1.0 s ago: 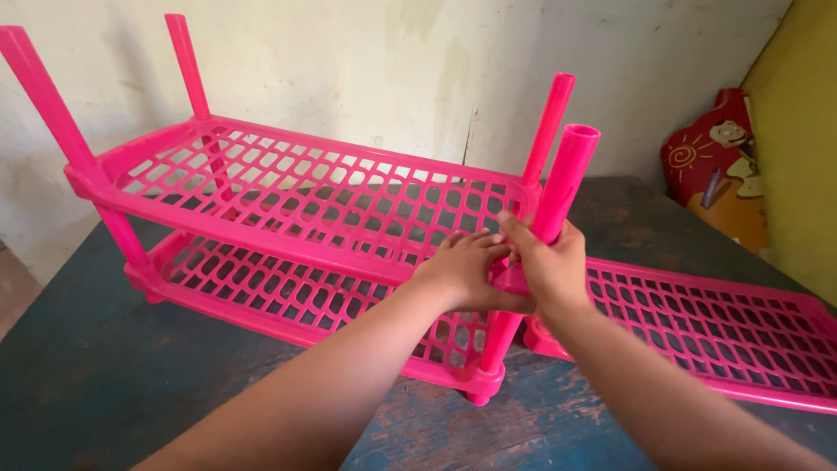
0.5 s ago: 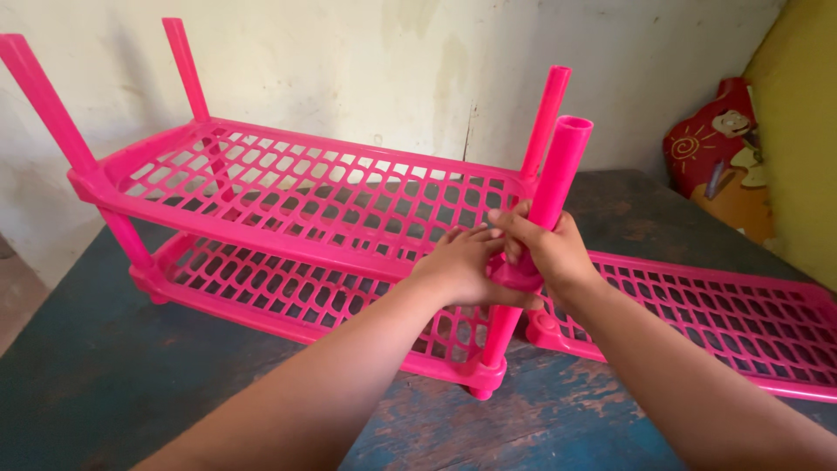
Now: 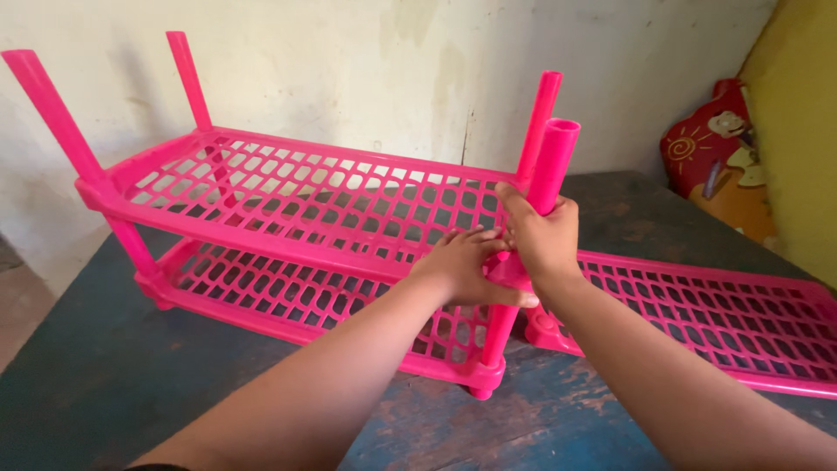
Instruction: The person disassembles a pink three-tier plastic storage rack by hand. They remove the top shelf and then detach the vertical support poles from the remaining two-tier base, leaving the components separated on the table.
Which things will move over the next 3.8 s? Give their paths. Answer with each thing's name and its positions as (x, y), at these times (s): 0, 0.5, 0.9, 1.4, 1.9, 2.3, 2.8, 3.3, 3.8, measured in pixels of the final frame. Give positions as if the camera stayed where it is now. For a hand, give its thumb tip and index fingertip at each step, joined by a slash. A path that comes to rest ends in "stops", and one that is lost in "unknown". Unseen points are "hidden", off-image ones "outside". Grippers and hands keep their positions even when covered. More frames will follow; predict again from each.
pink plastic support pole: (543, 191) (536, 197) (539, 197) (549, 205) (570, 204) stops
pink two-tier plastic rack: (322, 229) (329, 232) (321, 227) (300, 227) (280, 242) (283, 247) (291, 245) stops
left hand: (526, 313)/(507, 241) (523, 314)/(501, 242) (522, 315)/(500, 242) (488, 309)/(480, 254) (461, 315)/(435, 281) (536, 325)/(529, 237) (536, 325)/(527, 243) (538, 325)/(528, 244) (532, 319)/(526, 240)
right hand: (503, 183)/(512, 211) (503, 192)/(506, 210) (506, 196)/(511, 211) (512, 199)/(517, 231) (525, 202)/(542, 233) (537, 199)/(539, 229) (528, 217)/(543, 238) (530, 212)/(538, 242) (528, 206)/(541, 228)

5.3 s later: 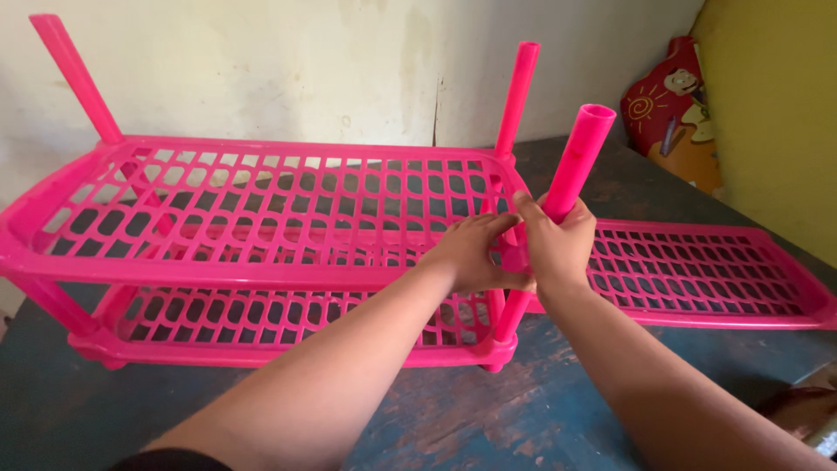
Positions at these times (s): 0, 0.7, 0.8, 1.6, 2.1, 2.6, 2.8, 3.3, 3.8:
pink plastic support pole: (568, 183) (562, 186) (561, 187) (566, 184) (567, 184) (571, 182) (576, 174) (605, 135) (614, 181)
right hand: (521, 193)/(534, 213) (520, 201)/(535, 211) (521, 196)/(535, 209) (527, 179)/(537, 208) (519, 185)/(542, 210) (518, 186)/(548, 213) (528, 173)/(557, 206) (544, 136)/(583, 175) (592, 177)/(592, 193)

